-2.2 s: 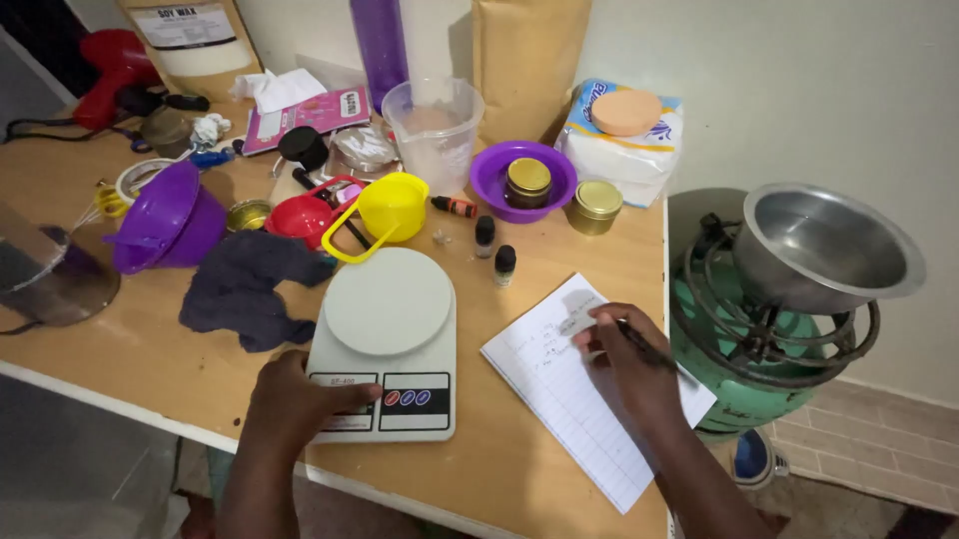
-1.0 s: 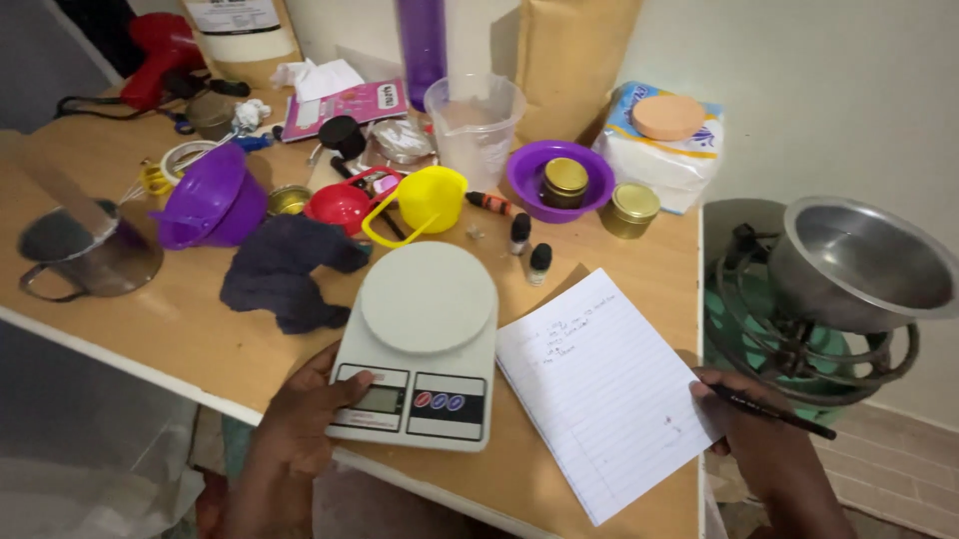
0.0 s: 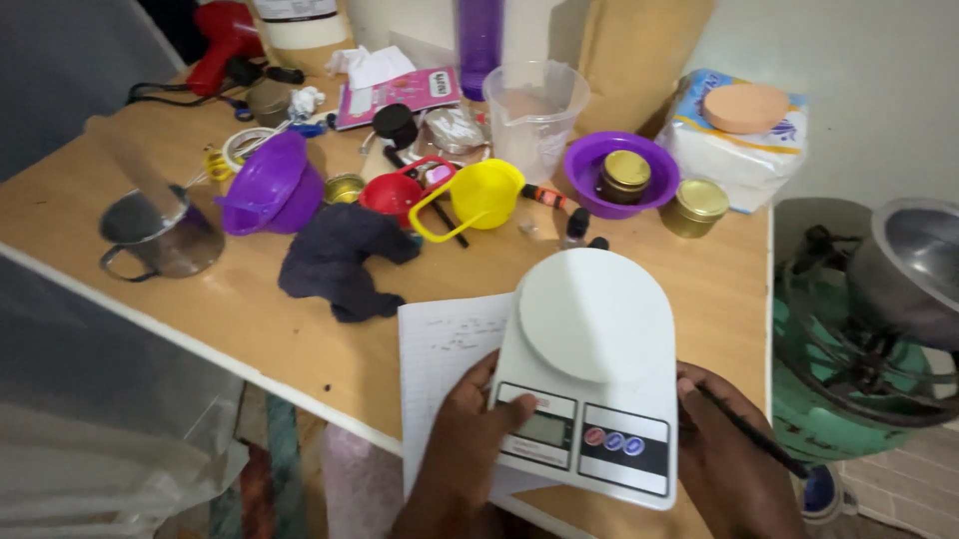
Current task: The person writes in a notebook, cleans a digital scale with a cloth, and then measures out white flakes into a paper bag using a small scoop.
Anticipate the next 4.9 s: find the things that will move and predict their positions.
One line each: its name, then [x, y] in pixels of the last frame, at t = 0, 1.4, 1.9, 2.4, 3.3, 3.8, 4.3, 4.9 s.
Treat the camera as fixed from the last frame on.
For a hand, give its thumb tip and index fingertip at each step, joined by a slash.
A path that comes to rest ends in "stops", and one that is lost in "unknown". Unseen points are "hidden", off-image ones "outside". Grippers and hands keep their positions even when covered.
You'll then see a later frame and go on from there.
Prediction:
white digital kitchen scale: [587, 374] [654, 372] [657, 371] [653, 373] [647, 370] [654, 371] [649, 370] [646, 368]
black pen: [751, 430] [736, 433] [735, 437] [730, 440] [721, 440] [717, 442] stops
left hand: [537, 401]/[524, 346] [656, 405]/[616, 309] [593, 324]/[526, 295] [739, 375]/[707, 314] [711, 382]/[697, 321] [671, 339]/[646, 287] [559, 291]/[560, 274] [697, 376]/[687, 320]
right hand: [680, 386]/[655, 375] [720, 410]/[734, 363] [718, 411]/[729, 361] [707, 401]/[701, 357] [709, 406]/[706, 360] [707, 406]/[710, 366] [708, 410]/[718, 365] [697, 413]/[724, 362]

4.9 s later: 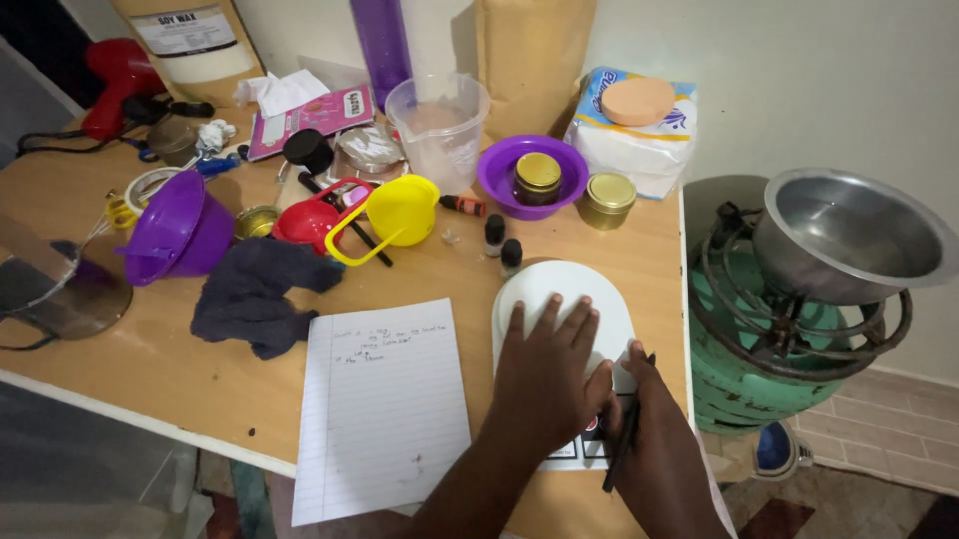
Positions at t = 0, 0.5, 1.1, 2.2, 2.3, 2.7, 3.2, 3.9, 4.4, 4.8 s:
black pen: [628, 425] [620, 414] [619, 418] [606, 400] [607, 400] [672, 277] [563, 249] stops
dark cloth: [259, 293] [259, 293] [259, 293] [259, 293] [259, 293] [265, 285] [236, 257] [383, 184] [482, 224] [611, 230]
left hand: [608, 365]/[595, 311] [545, 329]/[512, 280] [622, 363]/[634, 321] [503, 301]/[494, 289] [478, 303]/[479, 283] [283, 310]/[213, 321] [199, 241]/[163, 213] [336, 116]/[305, 64] [465, 186]/[447, 154] [526, 299]/[441, 224]
right hand: [612, 401]/[634, 347] [607, 394]/[629, 352] [616, 411]/[636, 353] [617, 404]/[629, 374] [621, 404]/[630, 367] [651, 327]/[670, 359] [630, 275]/[626, 285] [426, 303]/[437, 117] [526, 182]/[485, 186] [602, 205]/[592, 212]

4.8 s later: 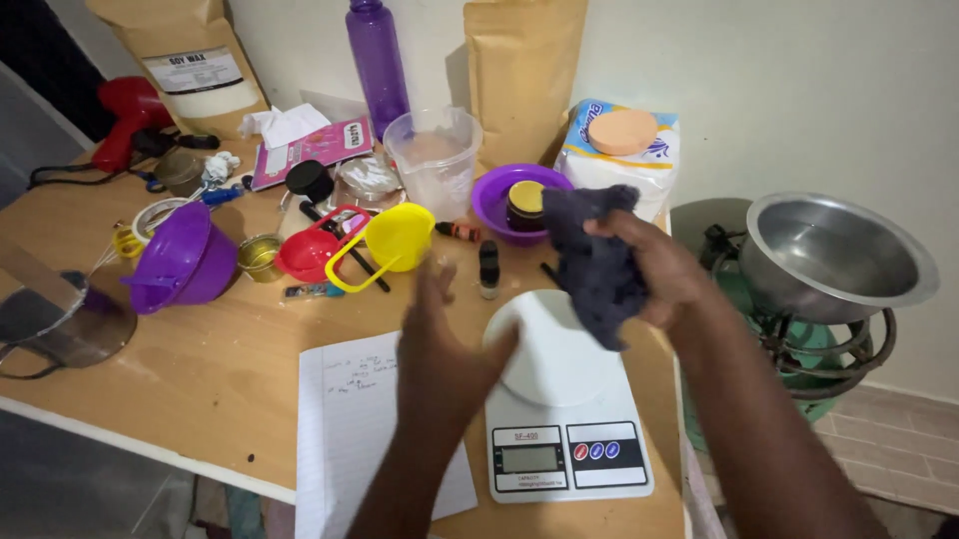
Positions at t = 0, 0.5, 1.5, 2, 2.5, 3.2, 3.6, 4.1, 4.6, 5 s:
dark cloth: [595, 258] [538, 296] [564, 308] [571, 413] [535, 324] [566, 315] [539, 395] [563, 314] [583, 408] [531, 325]
left hand: [516, 324]/[435, 254] [578, 429]/[479, 335] [575, 430]/[476, 336] [567, 425]/[475, 339] [575, 431]/[478, 338] [572, 431]/[475, 339] [552, 415]/[477, 337] [576, 430]/[476, 340] [567, 419]/[477, 338] [573, 431]/[473, 340]
right hand: [586, 234]/[578, 240] [534, 325]/[523, 262] [563, 326]/[542, 290] [609, 454]/[551, 396] [545, 343]/[524, 316] [572, 317]/[564, 296] [556, 418]/[512, 380] [565, 325]/[548, 299] [590, 443]/[568, 391] [546, 338]/[514, 315]

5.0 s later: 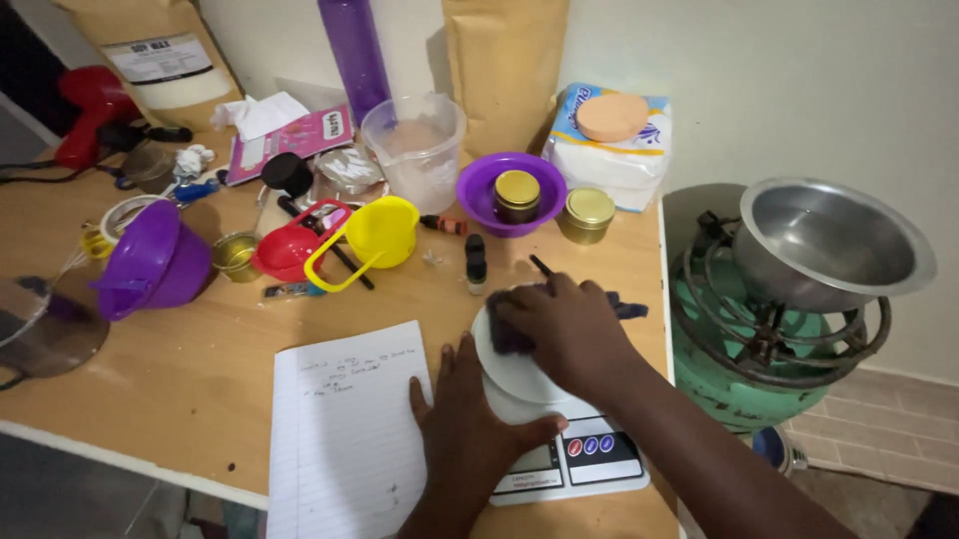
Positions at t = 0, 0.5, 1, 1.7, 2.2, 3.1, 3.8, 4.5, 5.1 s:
lined paper notebook: [352, 436] [352, 436] [352, 436] [352, 436] [348, 418] [333, 400] stops
dark cloth: [521, 322] [609, 396] [427, 428] [214, 324] [188, 350] stops
left hand: [566, 430]/[462, 338] [595, 471]/[479, 329] [446, 415]/[428, 368] [258, 351]/[194, 320] [383, 458]/[303, 415] [453, 405]/[446, 354] [433, 407]/[437, 362] [507, 361]/[515, 314] [475, 404]/[452, 360]
right hand: [537, 335]/[503, 312] [617, 426]/[581, 367] [589, 398]/[512, 357] [627, 450]/[609, 445] [636, 437]/[623, 424] [652, 407]/[657, 338] [655, 420]/[643, 348] [567, 459]/[542, 351] [594, 465]/[585, 441]

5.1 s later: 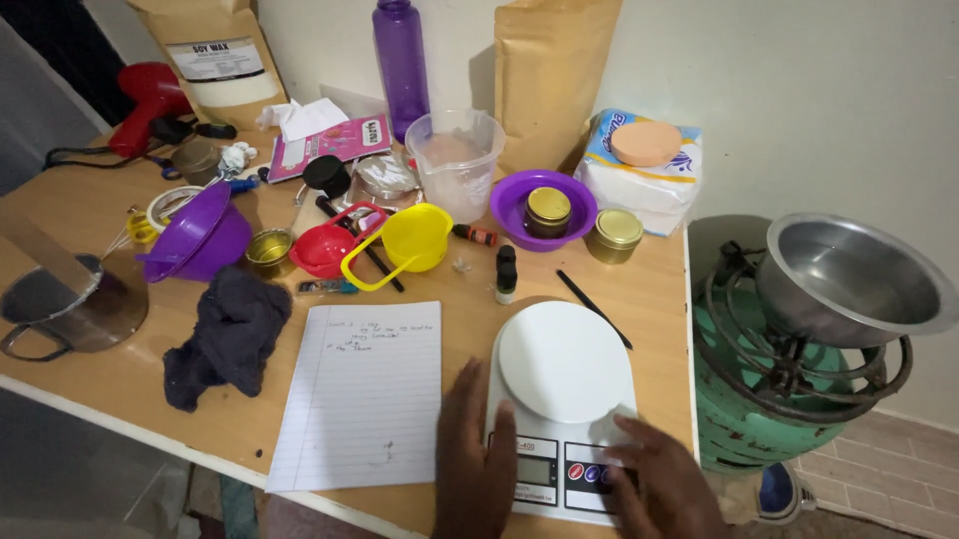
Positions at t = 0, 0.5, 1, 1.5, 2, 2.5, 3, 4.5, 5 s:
plain brown paper bag: [551, 82] [551, 82] [551, 82] [551, 82] [551, 82] [551, 82] [551, 82] [558, 87] [581, 28]
left hand: [503, 406]/[480, 362] [513, 440]/[509, 386] [517, 440]/[511, 386] [497, 426]/[484, 383] [461, 468]/[412, 396] [667, 495]/[616, 393] [554, 436]/[560, 409] [497, 88]/[493, 67] [505, 23]/[511, 23]
right hand: [616, 474]/[606, 451] [586, 472]/[611, 445] [587, 484]/[594, 469] [659, 454]/[662, 425] [698, 474]/[699, 426] [639, 442]/[628, 383] [677, 412]/[656, 396] [611, 70]/[599, 37] unknown

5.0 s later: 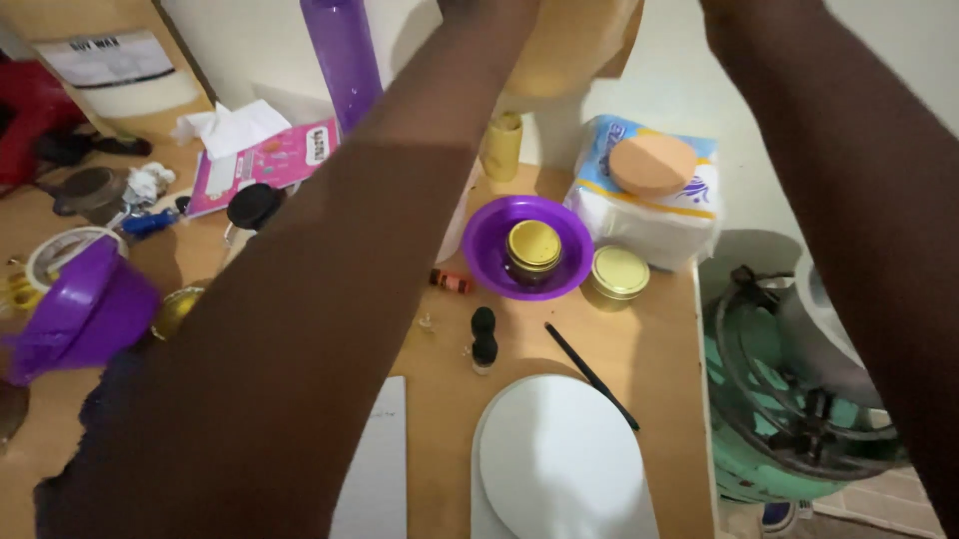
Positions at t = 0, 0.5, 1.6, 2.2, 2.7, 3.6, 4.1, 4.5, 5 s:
plain brown paper bag: [577, 22] [511, 50] [379, 509] [307, 489] [316, 468] [392, 502] [432, 504] [426, 472] [447, 488]
left hand: [472, 16]/[481, 18] outside [307, 436]/[303, 421] [240, 464]/[214, 423] [239, 466]/[230, 432] [382, 484]/[348, 423] [378, 479]/[330, 415] [357, 466]/[338, 409] [365, 456]/[345, 408]

